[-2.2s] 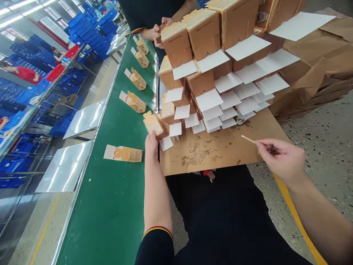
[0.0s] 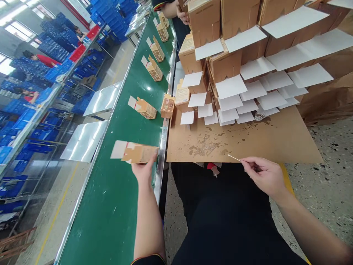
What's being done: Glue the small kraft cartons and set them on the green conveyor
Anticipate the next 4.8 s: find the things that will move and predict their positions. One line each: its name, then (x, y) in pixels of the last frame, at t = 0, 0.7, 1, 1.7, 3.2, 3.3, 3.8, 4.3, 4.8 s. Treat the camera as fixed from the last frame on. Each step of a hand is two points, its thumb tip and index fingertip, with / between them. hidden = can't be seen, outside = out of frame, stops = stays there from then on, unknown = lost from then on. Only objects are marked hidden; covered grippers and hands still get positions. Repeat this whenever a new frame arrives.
cotton swab glue applicator: (235, 158) (239, 146) (258, 131) (267, 127) (232, 153) (233, 153) (255, 147) (254, 146) (264, 118)
small kraft carton: (139, 154) (145, 110) stops
small kraft carton: (168, 106) (168, 106) (171, 117) hidden hidden (140, 148) (131, 142) stops
small kraft carton: hidden hidden hidden (172, 98) (172, 98) (172, 98) (172, 98) (173, 97) (172, 139)
left hand: (157, 153)/(143, 151) (176, 125)/(172, 119) (173, 140)/(175, 135) unknown
right hand: (240, 161)/(239, 164) (246, 149)/(243, 151) (264, 136)/(260, 136) (276, 132)/(272, 132) (239, 157)/(236, 160) (242, 157)/(238, 160) (260, 151)/(258, 153) (261, 151)/(258, 152) (271, 119)/(270, 126)

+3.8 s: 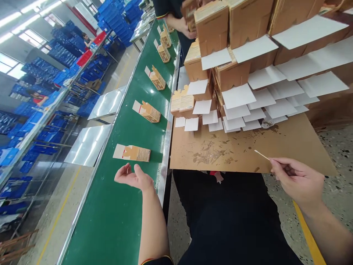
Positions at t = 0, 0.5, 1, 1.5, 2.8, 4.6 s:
cotton swab glue applicator: (263, 155) (262, 155) (272, 125) (205, 164) (235, 163) (250, 150)
small kraft carton: (176, 103) (177, 102) (176, 145) (180, 144) (137, 158) (156, 107)
small kraft carton: hidden hidden hidden hidden (176, 103) (184, 152)
left hand: (135, 161)/(122, 164) (186, 101)/(184, 105) (182, 151)/(179, 145) (188, 153)/(181, 145) (151, 156)/(132, 155) (180, 153)/(179, 144)
right hand: (268, 160)/(266, 162) (270, 161)/(266, 161) (279, 126)/(278, 133) (210, 166)/(206, 171) (243, 166)/(239, 169) (257, 154)/(253, 155)

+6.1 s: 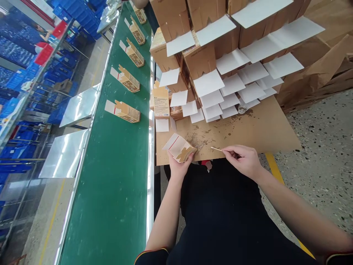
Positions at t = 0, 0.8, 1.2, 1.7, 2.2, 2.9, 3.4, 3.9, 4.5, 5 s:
cotton swab glue applicator: (217, 149) (214, 147) (234, 139) (261, 143) (267, 130) (248, 109) (196, 152) (209, 148) (224, 147) (233, 142)
small kraft carton: (181, 149) (124, 154) (122, 147) (119, 140) (134, 141) (164, 143) (165, 145) (176, 147) (138, 163) (108, 156)
left hand: (194, 154)/(181, 146) (136, 150)/(116, 151) (133, 149)/(111, 151) (96, 128)/(94, 129) unknown
right hand: (225, 151)/(222, 155) (222, 147)/(220, 152) (244, 143)/(242, 146) (268, 148)/(266, 147) (277, 134)/(273, 133) (251, 112)/(250, 116) (200, 152)/(199, 158) (218, 150)/(215, 155) (231, 149)/(228, 152) (241, 145)/(238, 148)

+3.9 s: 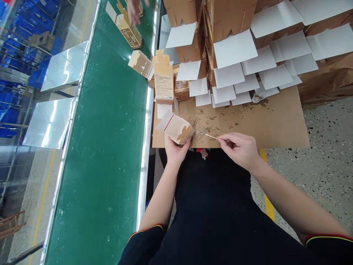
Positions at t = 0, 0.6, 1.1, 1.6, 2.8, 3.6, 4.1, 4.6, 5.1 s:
cotton swab glue applicator: (212, 136) (228, 137) (239, 133) (245, 132) (188, 137) (217, 137) (239, 133) (252, 121) (259, 98)
small kraft carton: (178, 129) (132, 142) (116, 12) stops
small kraft carton: (163, 77) (163, 77) (163, 77) hidden (160, 120) (135, 133) (102, 132) stops
small kraft carton: hidden hidden hidden hidden (159, 74) (159, 74) (159, 74) (164, 71) (165, 112)
left hand: (191, 136)/(173, 127) (152, 138)/(135, 135) (116, 143)/(90, 148) unknown
right hand: (220, 139)/(216, 144) (235, 139)/(231, 143) (246, 137)/(243, 139) (254, 136)/(250, 138) (192, 137)/(192, 144) (225, 140)/(221, 144) (247, 138)/(243, 139) (261, 125)/(255, 127) (259, 95)/(267, 108)

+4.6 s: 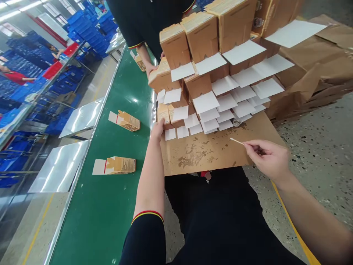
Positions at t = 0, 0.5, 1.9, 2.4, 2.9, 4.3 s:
cotton swab glue applicator: (237, 141) (239, 122) (215, 165) (229, 156) (242, 124) (214, 159)
small kraft carton: (163, 114) (165, 146) (143, 164) (131, 116) stops
small kraft carton: hidden hidden (165, 111) (165, 111) hidden (179, 157)
left hand: (165, 117)/(164, 118) (174, 155)/(166, 146) (161, 161)/(148, 158) (126, 174)/(103, 181) unknown
right hand: (246, 144)/(242, 146) (238, 120)/(247, 129) (220, 166)/(219, 170) (234, 159)/(233, 161) (246, 126)/(247, 131) (221, 160)/(218, 164)

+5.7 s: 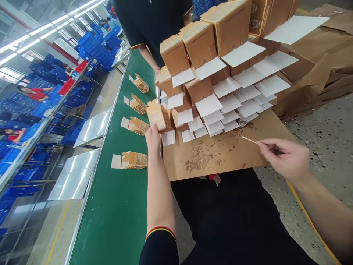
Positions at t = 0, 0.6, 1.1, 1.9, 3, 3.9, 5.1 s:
cotton swab glue applicator: (250, 140) (246, 123) (205, 168) (227, 159) (255, 130) (205, 164) (229, 156)
small kraft carton: hidden (175, 154) (179, 155) (132, 178) (128, 158) stops
small kraft carton: hidden (167, 119) (167, 119) (167, 119) (167, 120) (175, 151) hidden
right hand: (258, 144)/(255, 144) (250, 127)/(250, 132) (209, 169)/(208, 175) (236, 162)/(233, 165) (265, 134)/(262, 135) (212, 166)/(210, 173) (237, 159)/(235, 162)

